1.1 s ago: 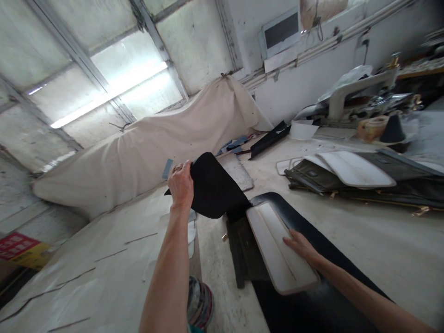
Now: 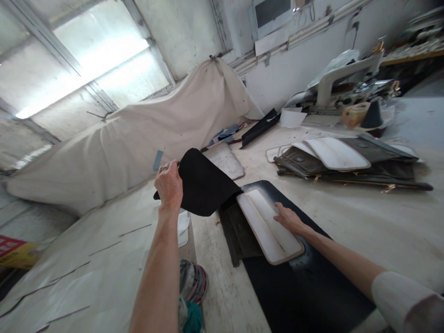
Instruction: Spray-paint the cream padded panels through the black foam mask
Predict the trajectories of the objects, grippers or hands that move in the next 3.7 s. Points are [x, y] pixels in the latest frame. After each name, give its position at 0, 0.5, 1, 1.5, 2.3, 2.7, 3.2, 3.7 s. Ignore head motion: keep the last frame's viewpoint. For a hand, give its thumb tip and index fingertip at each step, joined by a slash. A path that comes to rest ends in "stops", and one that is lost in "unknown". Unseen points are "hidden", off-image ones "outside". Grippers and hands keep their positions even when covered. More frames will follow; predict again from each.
black foam mask: [205, 186] [205, 189] [222, 213] [246, 258] [269, 287] stops
left hand: [178, 166]/[180, 162] [177, 170]/[180, 166] [195, 213]/[202, 209] [272, 309]/[277, 298] [230, 274]/[225, 259] [233, 271]/[228, 257] [239, 257]/[237, 246] [265, 242]/[270, 234]
right hand: [276, 216]/[275, 207] [256, 223]/[255, 211] [268, 213]/[267, 218] [264, 216]/[260, 217] unknown

